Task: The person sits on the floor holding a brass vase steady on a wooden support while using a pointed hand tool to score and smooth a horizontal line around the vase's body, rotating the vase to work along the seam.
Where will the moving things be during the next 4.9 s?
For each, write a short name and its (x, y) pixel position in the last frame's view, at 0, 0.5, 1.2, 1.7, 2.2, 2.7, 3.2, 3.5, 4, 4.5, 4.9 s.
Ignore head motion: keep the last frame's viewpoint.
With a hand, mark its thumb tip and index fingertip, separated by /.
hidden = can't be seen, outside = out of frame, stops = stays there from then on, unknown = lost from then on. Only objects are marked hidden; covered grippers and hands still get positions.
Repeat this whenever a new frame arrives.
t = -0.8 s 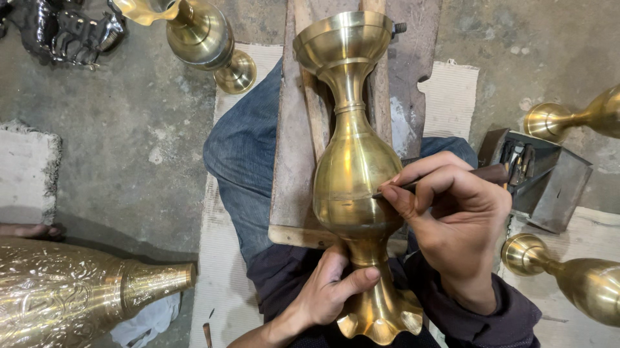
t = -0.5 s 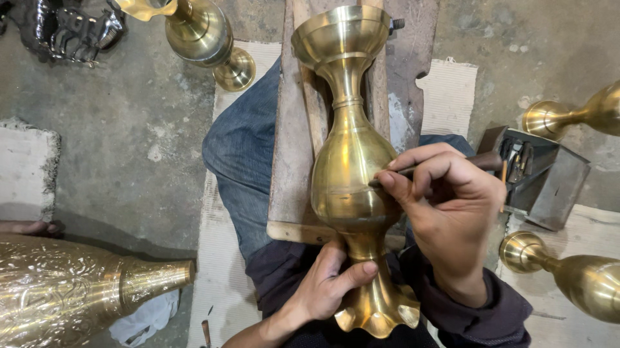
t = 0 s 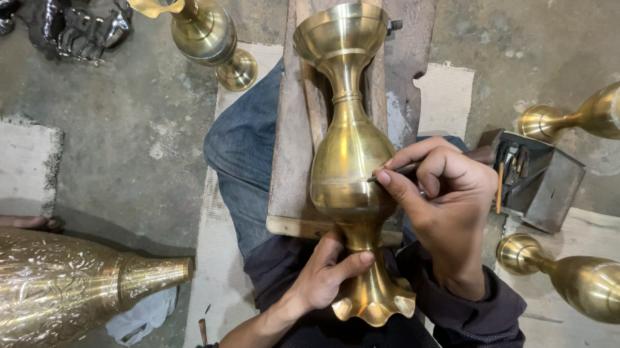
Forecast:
pointed tool with dark handle: (436, 164) (437, 167) (437, 175) (438, 184) (440, 195) (442, 205) (441, 214) stops
right hand: (383, 172)/(424, 196) (384, 174)/(427, 198) (385, 180)/(428, 207) (386, 185)/(429, 217) (386, 193)/(431, 228) (385, 205)/(431, 235) (383, 208)/(431, 235) (385, 209)/(429, 234) (387, 212)/(426, 233) stops

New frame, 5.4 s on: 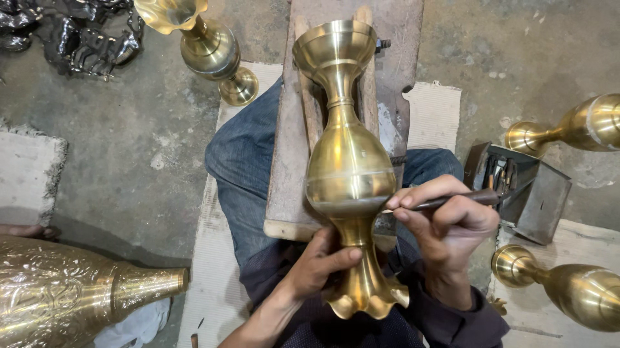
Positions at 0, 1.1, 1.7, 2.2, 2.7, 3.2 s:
pointed tool with dark handle: (442, 203) (422, 160) (422, 160) (422, 159) (422, 162) (423, 166)
left hand: (357, 252)/(366, 223) (375, 260)/(357, 229) (376, 260)/(358, 229) (372, 254)/(361, 224) stops
right hand: (400, 209)/(435, 232) (379, 170)/(401, 173) (377, 166)/(410, 183) (377, 164)/(412, 182) (378, 169)/(415, 185) (379, 173)/(418, 191)

